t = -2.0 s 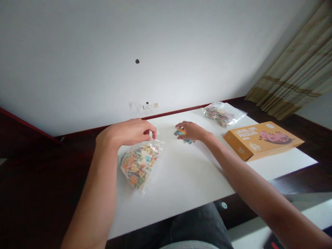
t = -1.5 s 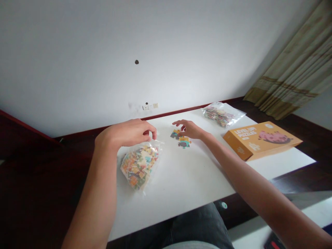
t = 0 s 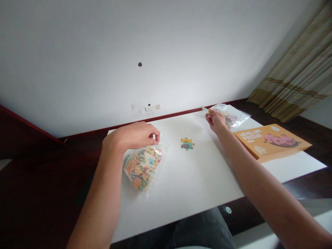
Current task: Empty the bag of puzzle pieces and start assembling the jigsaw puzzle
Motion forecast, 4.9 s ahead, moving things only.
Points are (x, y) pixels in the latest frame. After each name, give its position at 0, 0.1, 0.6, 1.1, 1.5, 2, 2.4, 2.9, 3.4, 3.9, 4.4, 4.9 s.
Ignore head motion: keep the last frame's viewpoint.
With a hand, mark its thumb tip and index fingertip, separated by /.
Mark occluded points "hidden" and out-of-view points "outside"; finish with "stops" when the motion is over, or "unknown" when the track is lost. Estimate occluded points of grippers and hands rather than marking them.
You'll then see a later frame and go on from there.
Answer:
clear bag of yellow and teal puzzle pieces: (143, 167) (143, 167) (142, 167) (142, 168) (142, 168) (143, 167) (143, 168) (143, 168) (143, 168) (148, 163) (155, 155) (161, 148)
yellow and teal puzzle piece cluster: (187, 144) (187, 144) (187, 144) (184, 136) (183, 129) hidden hidden hidden hidden hidden hidden hidden
yellow patterned puzzle piece: (207, 112) (196, 113) (168, 145) (168, 145) (168, 145) (168, 145) (168, 147) hidden hidden hidden hidden hidden
left hand: (153, 141)/(156, 145) (153, 141)/(157, 145) (154, 142)/(158, 146) (154, 142)/(158, 146) (154, 142)/(158, 146) (153, 142)/(157, 146) (154, 144)/(158, 148) (153, 143)/(158, 147) (153, 142)/(156, 146) (159, 135)/(162, 140) (186, 171)/(176, 164) unknown
right hand: (207, 109)/(209, 111) (197, 112)/(197, 113) (187, 141)/(184, 133) (184, 140)/(181, 133) (183, 127)/(184, 123) (170, 138)/(168, 138) (168, 148)/(167, 142) (192, 117)/(191, 116) (174, 131)/(170, 130) (161, 157)/(157, 143) unknown

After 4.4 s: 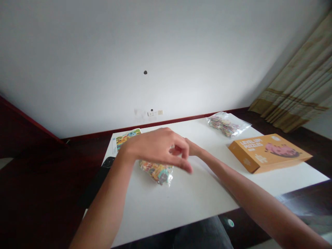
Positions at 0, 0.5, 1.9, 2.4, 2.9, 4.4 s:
clear bag of yellow and teal puzzle pieces: (158, 159) (163, 153) (222, 135) stops
clear bag for pink puzzle pieces: (227, 124) (227, 124) (227, 124) (229, 112) (231, 99) (154, 134)
pile of pink, red and green puzzle pieces: (223, 126) (223, 126) hidden hidden (227, 108) (158, 141)

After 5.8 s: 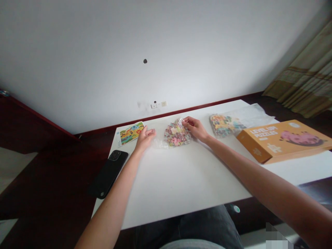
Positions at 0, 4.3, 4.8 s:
clear bag for pink puzzle pieces: (173, 134) (172, 144) (174, 143)
pile of pink, red and green puzzle pieces: (176, 135) (166, 160) (167, 165)
left hand: (156, 132)/(150, 125) (180, 159)/(179, 157) (183, 159)/(178, 158)

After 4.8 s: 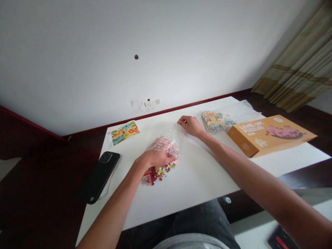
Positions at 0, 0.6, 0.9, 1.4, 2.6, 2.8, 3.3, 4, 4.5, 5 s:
clear bag for pink puzzle pieces: (167, 141) (167, 141) (167, 140) (167, 139) (153, 135) (152, 135) (150, 135) (169, 130) (166, 129) (177, 118)
pile of pink, red and green puzzle pieces: (160, 164) (158, 165) (158, 165) (157, 164) (151, 162) (150, 163) (151, 163) (160, 162) stops
left hand: (176, 157)/(172, 156) (173, 153)/(173, 153) (174, 156)/(173, 160) (169, 158)/(170, 162) (159, 149)/(160, 151) (160, 148)/(161, 149) (160, 144)/(160, 148) (174, 150)/(179, 146) (176, 155)/(174, 147) (177, 156)/(174, 141)
right hand: (180, 122)/(179, 124) (180, 123)/(179, 125) (180, 123)/(179, 125) (179, 127)/(180, 126) (168, 155)/(169, 157) (167, 156)/(169, 156) (166, 152)/(167, 153) (180, 122)/(179, 121) (178, 117)/(177, 115) (193, 105)/(194, 105)

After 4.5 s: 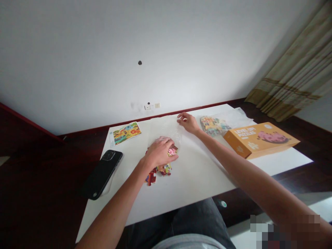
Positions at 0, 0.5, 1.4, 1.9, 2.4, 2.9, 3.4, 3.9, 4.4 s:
clear bag for pink puzzle pieces: (169, 130) (178, 121) (191, 116) (203, 116) (215, 116) (227, 116) stops
puzzle picture card: (126, 133) (126, 133) (126, 133) (126, 133) (138, 131) (141, 131) (140, 118) (143, 127) (146, 130)
left hand: (176, 155)/(175, 148) (178, 156)/(175, 142) (179, 154)/(176, 142) (158, 134)/(151, 127) (150, 136)/(147, 127) (148, 136)/(146, 130) (134, 124)/(136, 122) (129, 125)/(127, 120) (153, 135)/(154, 130)
right hand: (179, 120)/(178, 119) (193, 110)/(194, 109) (203, 103)/(205, 101) unknown

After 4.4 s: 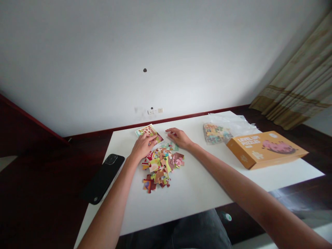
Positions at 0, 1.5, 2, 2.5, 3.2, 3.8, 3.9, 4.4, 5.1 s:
clear bag of yellow and teal puzzle pieces: (219, 133) (213, 134) (215, 99) (226, 124) (229, 124) stops
puzzle picture card: (149, 135) (136, 132) (137, 132) (142, 130) stops
mint green puzzle piece: (175, 147) (175, 147) (175, 147) (175, 147) (180, 135) (177, 132) (177, 132) (176, 131) (178, 130)
left hand: (155, 140)/(156, 135) (142, 141)/(140, 138) (141, 141)/(140, 138) (142, 140)/(146, 134) (151, 138)/(152, 134) (150, 136)/(151, 134) (150, 136)/(151, 134) (150, 136)/(152, 134) (162, 141)/(166, 140)
right hand: (169, 134)/(165, 132) (215, 126)/(217, 127) (224, 87)/(223, 89) (236, 117)/(239, 116) (183, 132)/(182, 133) (181, 135)/(177, 126) (181, 136)/(176, 128) (179, 134)/(176, 131) (171, 151)/(167, 147)

